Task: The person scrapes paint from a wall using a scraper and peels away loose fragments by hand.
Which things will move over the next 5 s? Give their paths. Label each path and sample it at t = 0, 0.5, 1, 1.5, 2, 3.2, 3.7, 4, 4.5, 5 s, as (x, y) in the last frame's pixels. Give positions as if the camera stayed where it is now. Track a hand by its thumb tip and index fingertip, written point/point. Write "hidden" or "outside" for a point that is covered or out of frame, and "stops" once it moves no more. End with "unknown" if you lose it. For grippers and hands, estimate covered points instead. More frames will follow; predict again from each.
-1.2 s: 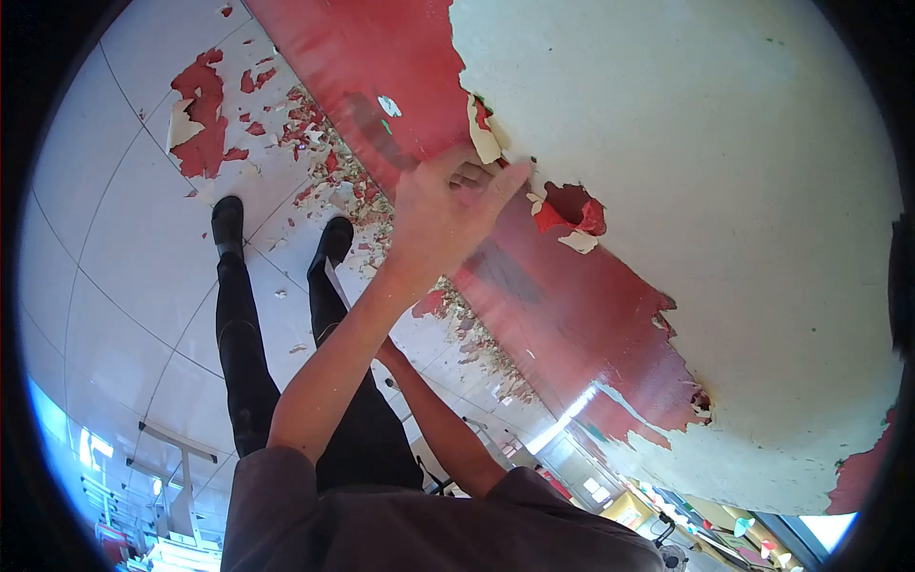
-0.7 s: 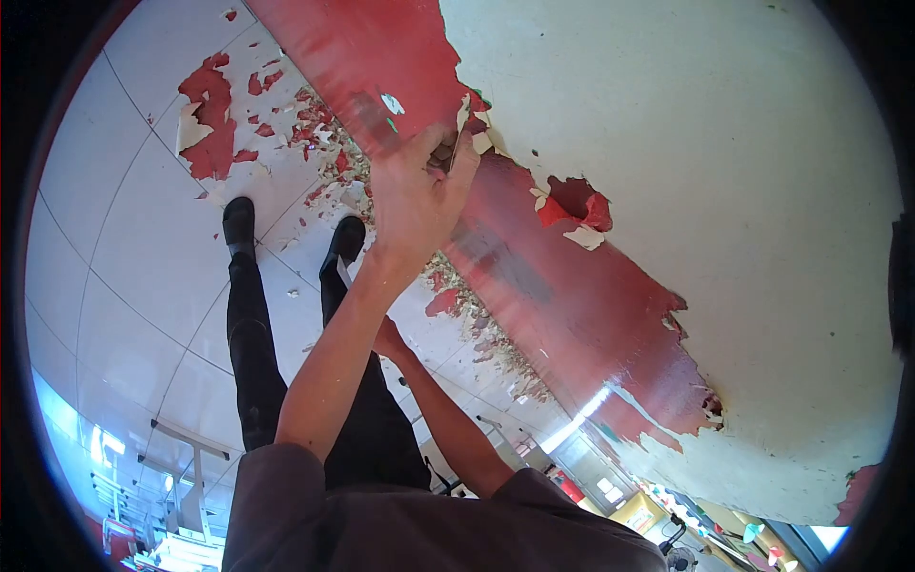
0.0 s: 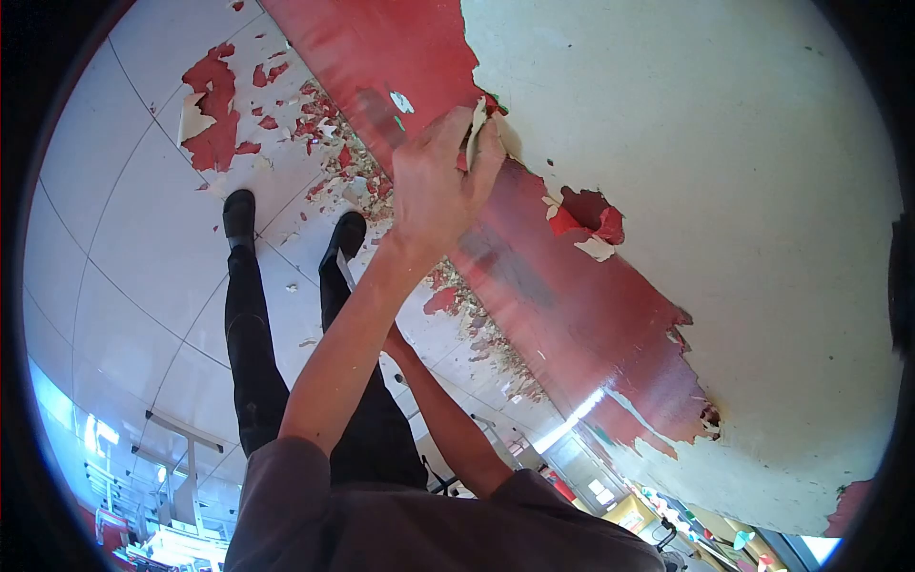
metal paint scraper: (346, 272) (351, 269) (348, 266) (345, 264) (371, 290) (482, 246) (515, 212) (516, 208) (515, 203) (512, 191)
curled red and cream paint flake: (476, 132) (470, 129) (472, 130) (471, 133) (460, 141) hidden hidden hidden hidden hidden
left hand: (494, 125)/(479, 132) (495, 118)/(481, 109) (487, 117)/(476, 108) (491, 126)/(477, 128) (470, 131)/(449, 136) (426, 219)/(439, 204) (494, 175)/(529, 193) (491, 166)/(520, 178) (489, 159)/(521, 178) (488, 136)/(526, 158)

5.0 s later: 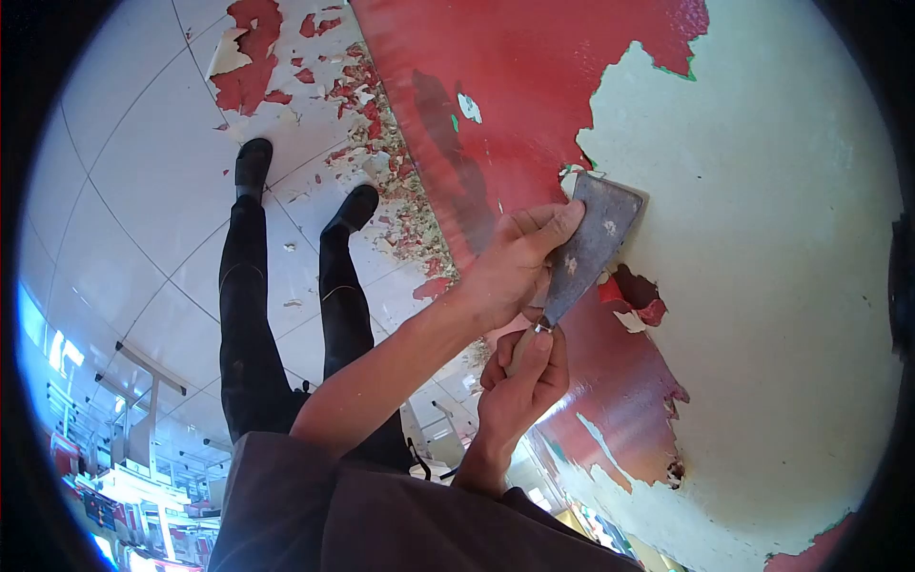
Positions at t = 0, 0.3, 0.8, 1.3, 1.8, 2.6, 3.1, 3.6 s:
metal paint scraper: (580, 257) (583, 257) (594, 253) (594, 264) (584, 244) (582, 247) (587, 193) (582, 241)
left hand: (578, 202)/(601, 229) (582, 199)/(606, 234) (584, 199)/(606, 239) (582, 200)/(604, 241) (576, 185)/(601, 227) (572, 178)/(591, 216) (570, 163)/(590, 205) (567, 189)/(578, 235)
right hand: (552, 334)/(527, 314) (551, 334)/(531, 312) (565, 338)/(544, 310) (557, 345)/(544, 316) (546, 326)/(533, 300) (546, 322)/(535, 296) (555, 292)/(539, 266) (550, 317)/(522, 304)

